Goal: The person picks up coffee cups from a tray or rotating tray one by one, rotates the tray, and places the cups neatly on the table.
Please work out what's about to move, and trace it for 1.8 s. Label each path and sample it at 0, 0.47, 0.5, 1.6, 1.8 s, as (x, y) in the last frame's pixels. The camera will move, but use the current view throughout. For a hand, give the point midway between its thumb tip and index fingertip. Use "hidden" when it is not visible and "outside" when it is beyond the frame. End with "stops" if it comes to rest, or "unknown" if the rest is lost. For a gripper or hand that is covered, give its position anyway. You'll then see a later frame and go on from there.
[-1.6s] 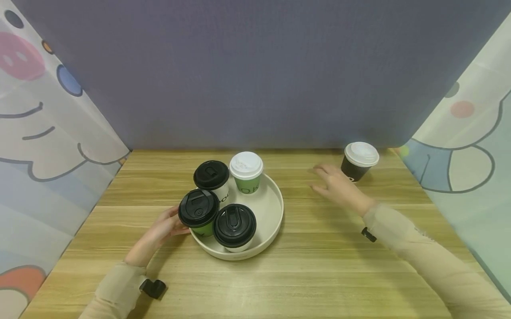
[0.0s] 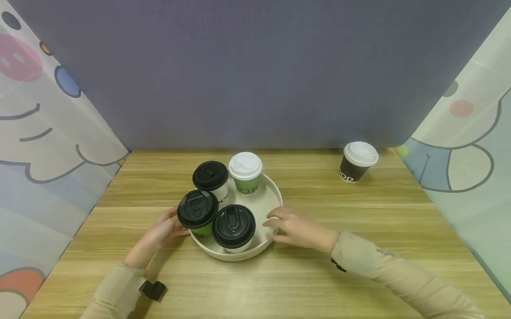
right hand: (265, 236) (262, 244) (262, 244) (266, 247) (266, 247)

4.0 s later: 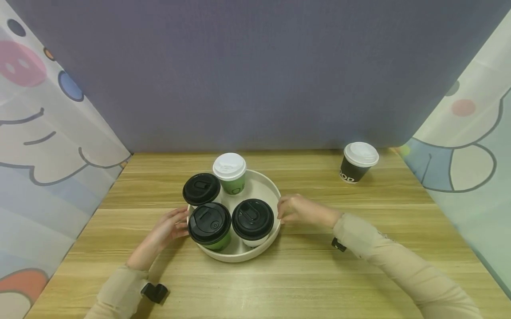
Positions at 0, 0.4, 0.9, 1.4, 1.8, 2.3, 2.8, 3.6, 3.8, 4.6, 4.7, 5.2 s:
white coffee cup with black lid: (253, 223) (253, 223) (253, 223) (253, 223) (253, 223) (253, 223) (250, 223) (251, 224) (251, 224) (256, 207) (258, 202) (275, 175)
right hand: (279, 225) (278, 222) (273, 203) (265, 200) (254, 206) (244, 219) (240, 227) (241, 232) (241, 231) (249, 210) (252, 204) (273, 171)

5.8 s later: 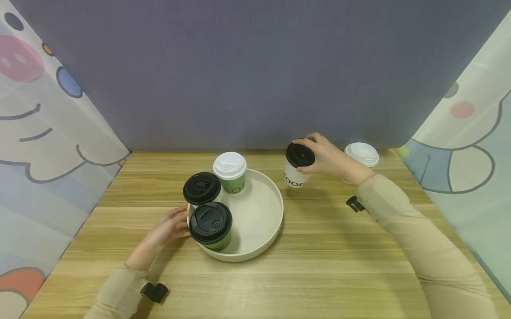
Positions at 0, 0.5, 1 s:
white coffee cup with black lid: (299, 165) (311, 162) (319, 162)
right hand: (297, 156) (310, 152) (317, 151)

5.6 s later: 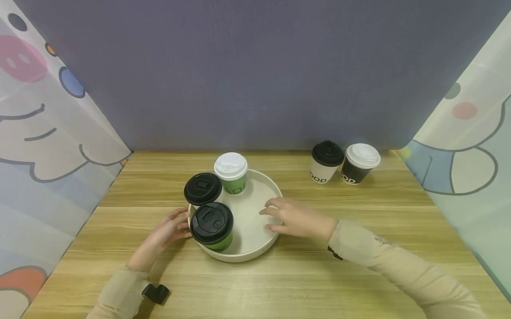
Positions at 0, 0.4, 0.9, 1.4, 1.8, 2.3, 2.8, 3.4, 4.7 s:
right hand: (263, 224) (257, 237) (252, 248) (250, 256) (250, 259) (250, 260) (250, 260) (257, 256) (273, 242)

